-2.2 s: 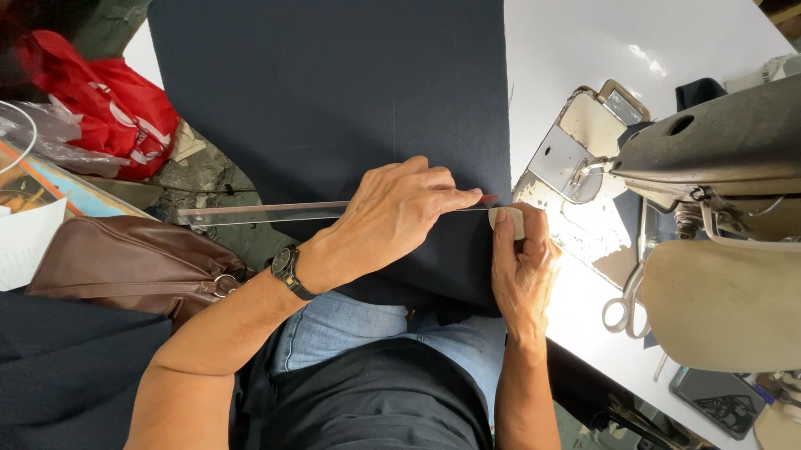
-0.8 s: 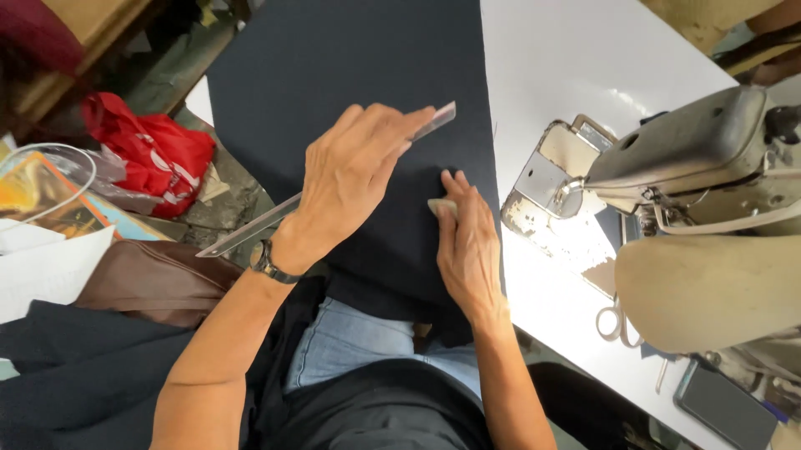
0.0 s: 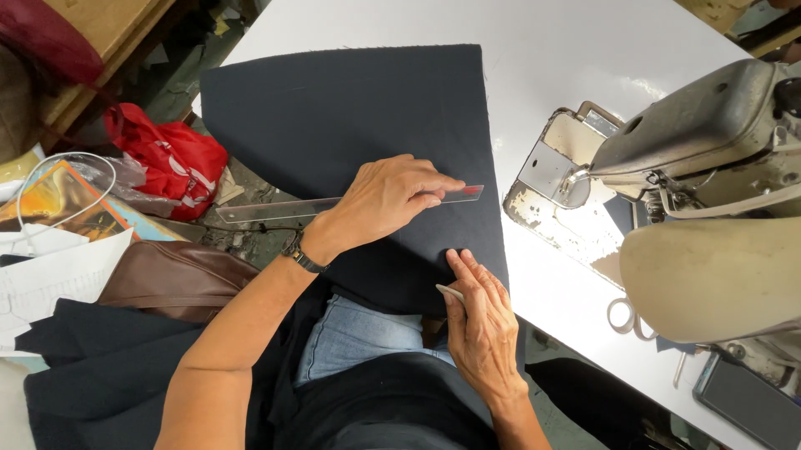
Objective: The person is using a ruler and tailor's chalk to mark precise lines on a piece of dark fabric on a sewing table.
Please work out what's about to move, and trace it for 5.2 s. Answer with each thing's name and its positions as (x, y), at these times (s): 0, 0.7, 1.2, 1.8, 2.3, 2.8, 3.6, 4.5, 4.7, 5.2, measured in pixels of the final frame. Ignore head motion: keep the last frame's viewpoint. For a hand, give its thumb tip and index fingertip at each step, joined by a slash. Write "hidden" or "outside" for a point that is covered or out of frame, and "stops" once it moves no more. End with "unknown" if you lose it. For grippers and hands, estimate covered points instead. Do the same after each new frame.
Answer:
clear plastic ruler: (348, 204) (350, 204) (349, 204) (348, 203) (347, 203) (344, 205) (368, 210) (314, 195) (322, 192) (344, 212)
white tailor's chalk: (451, 292) (450, 291) (450, 290) (504, 215) (496, 212) (494, 213) (503, 200) (460, 271) (460, 279) (458, 288)
dark fabric panel: (369, 156) (369, 156) (369, 156) (369, 156) (369, 156) (369, 156) (369, 156) (401, 198) (397, 211) (400, 221)
left hand: (435, 193)/(462, 187) (437, 194)/(463, 186) (438, 192)/(462, 187) (441, 194)/(460, 192) (441, 190)/(460, 191) (439, 189)/(459, 191) (450, 174)/(472, 184) (395, 152)/(432, 141) (418, 173)/(444, 163) (435, 200)/(460, 194)
right hand: (451, 292)/(451, 260) (451, 292)/(447, 270) (451, 292)/(447, 270) (501, 207)/(504, 204) (495, 204)/(496, 204) (492, 205)/(494, 202) (492, 202)/(490, 198) (461, 272)/(467, 241) (459, 279)/(462, 252) (458, 289)/(453, 267)

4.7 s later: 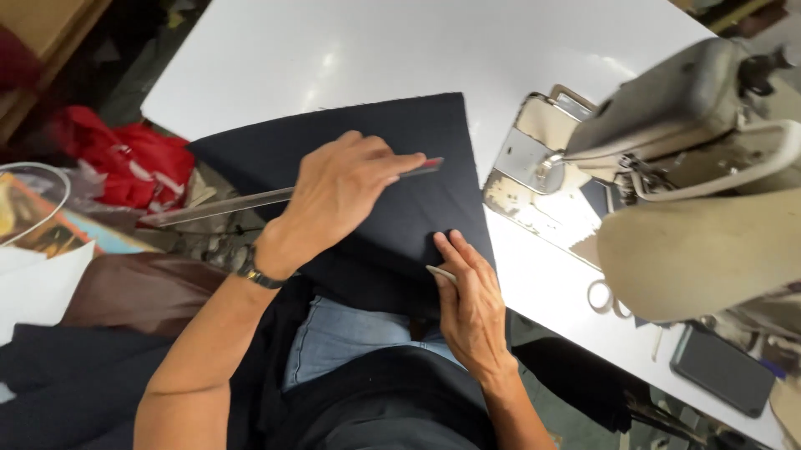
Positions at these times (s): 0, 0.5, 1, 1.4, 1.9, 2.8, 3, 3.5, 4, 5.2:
clear plastic ruler: (293, 194) (319, 213) (320, 224) (319, 225) (318, 225) (319, 224) (319, 224) (317, 224) (318, 223) (291, 224)
white tailor's chalk: (442, 274) (441, 284) (451, 280) (479, 268) (490, 245) (473, 210) (472, 209) (471, 208) (471, 207) (451, 239)
dark fabric panel: (376, 206) (379, 215) (379, 215) (379, 215) (379, 215) (379, 215) (379, 215) (379, 215) (379, 215) (387, 241)
left hand: (393, 168)/(418, 156) (412, 195)/(438, 187) (413, 200)/(435, 186) (410, 200)/(431, 187) (413, 201)/(427, 195) (410, 197)/(431, 191) (409, 200)/(433, 192) (408, 197)/(428, 193) (409, 195)/(431, 191) (356, 167)/(396, 142)
right hand: (442, 274)/(443, 247) (440, 284)/(434, 263) (448, 280)/(442, 270) (479, 270)/(476, 261) (489, 240)/(487, 235) (470, 201)/(473, 200) (469, 200)/(471, 199) (468, 201)/(469, 200) (468, 200)/(468, 199) (449, 238)/(446, 230)

